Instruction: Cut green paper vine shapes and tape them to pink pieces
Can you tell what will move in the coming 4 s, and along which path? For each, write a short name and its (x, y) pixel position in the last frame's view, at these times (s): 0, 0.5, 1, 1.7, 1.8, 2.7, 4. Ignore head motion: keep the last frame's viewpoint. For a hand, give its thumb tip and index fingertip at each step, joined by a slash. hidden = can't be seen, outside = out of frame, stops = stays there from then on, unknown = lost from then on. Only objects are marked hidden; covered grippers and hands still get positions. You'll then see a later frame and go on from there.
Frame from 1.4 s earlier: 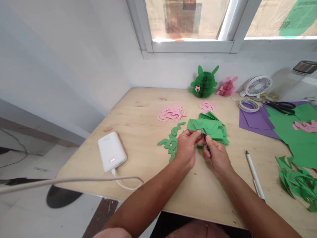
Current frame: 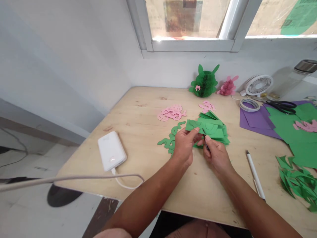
small thread snips: (207, 144) (206, 144) (206, 144) (206, 144) (206, 144) (210, 140) (231, 135)
green paper piece with traced vine outline: (202, 128) (202, 128) (202, 128) (202, 128) (202, 128) (196, 126) (213, 129)
left hand: (202, 128)/(197, 132) (202, 128)/(196, 133) (202, 128)/(197, 133) (202, 128)/(197, 132) (202, 128)/(197, 131) (196, 124)/(192, 127) (209, 132)/(210, 134)
right hand: (206, 135)/(200, 145) (206, 136)/(200, 146) (206, 136)/(201, 145) (206, 135)/(200, 145) (205, 135)/(200, 145) (210, 134)/(204, 143) (219, 132)/(226, 144)

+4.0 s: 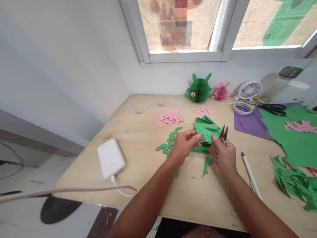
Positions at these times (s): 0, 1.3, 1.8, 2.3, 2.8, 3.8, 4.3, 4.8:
small thread snips: (223, 138) (214, 139) (212, 139) (212, 139) (212, 139) (210, 139) (211, 138) (201, 146)
green paper piece with traced vine outline: (207, 132) (202, 137) (200, 138) (201, 139) (201, 139) (199, 143) (199, 143) (188, 140)
left hand: (203, 135)/(204, 137) (203, 138)/(197, 140) (202, 136)/(196, 139) (202, 138)/(197, 141) (201, 139)/(197, 140) (201, 139)/(195, 142) (203, 137)/(197, 141) (193, 135)/(189, 137)
right hand: (212, 135)/(220, 146) (203, 138)/(206, 143) (202, 139)/(205, 143) (203, 138)/(204, 143) (202, 139)/(204, 144) (201, 139)/(203, 144) (201, 139)/(204, 144) (199, 140)/(194, 149)

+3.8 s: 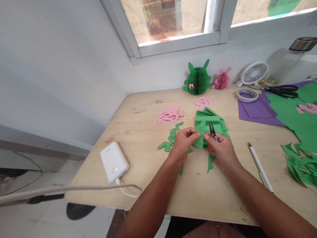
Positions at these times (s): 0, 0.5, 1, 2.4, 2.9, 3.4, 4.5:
small thread snips: (213, 133) (214, 132) (204, 142) (201, 143) stops
green paper piece with traced vine outline: (201, 139) (201, 138) (189, 136) (186, 139) stops
left hand: (203, 134)/(197, 138) (205, 132)/(199, 137) (194, 131)/(190, 133) (192, 135)/(188, 136) stops
right hand: (203, 134)/(205, 139) (203, 135)/(206, 139) (200, 135)/(196, 145) (197, 138)/(196, 148) stops

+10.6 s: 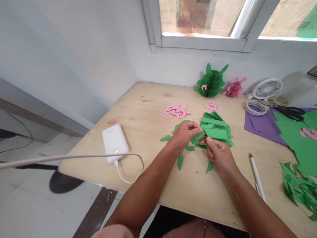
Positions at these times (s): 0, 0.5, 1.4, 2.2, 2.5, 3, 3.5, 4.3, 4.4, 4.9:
small thread snips: (207, 141) (207, 141) (207, 141) (226, 136) (227, 135) (238, 137) (231, 138) (220, 142) (217, 143) (210, 145)
green paper piece with traced vine outline: (198, 137) (197, 137) (198, 137) (204, 139) (207, 137) (214, 131) (209, 128) (198, 122) (196, 121) (193, 120)
left hand: (203, 130)/(200, 133) (204, 130)/(200, 134) (203, 130)/(200, 133) (208, 138)/(203, 139) (207, 137)/(205, 137) (222, 142)/(218, 141) (218, 136)/(212, 138) (206, 127)/(203, 130) (205, 125)/(202, 128) (202, 124)/(198, 127)
right hand: (207, 137)/(202, 144) (206, 138)/(202, 145) (207, 139)/(202, 145) (216, 134)/(216, 139) (216, 134)/(217, 139) (228, 131)/(228, 139) (220, 133)/(219, 139) (222, 132)/(212, 140) (218, 133)/(210, 141) (209, 136)/(203, 145)

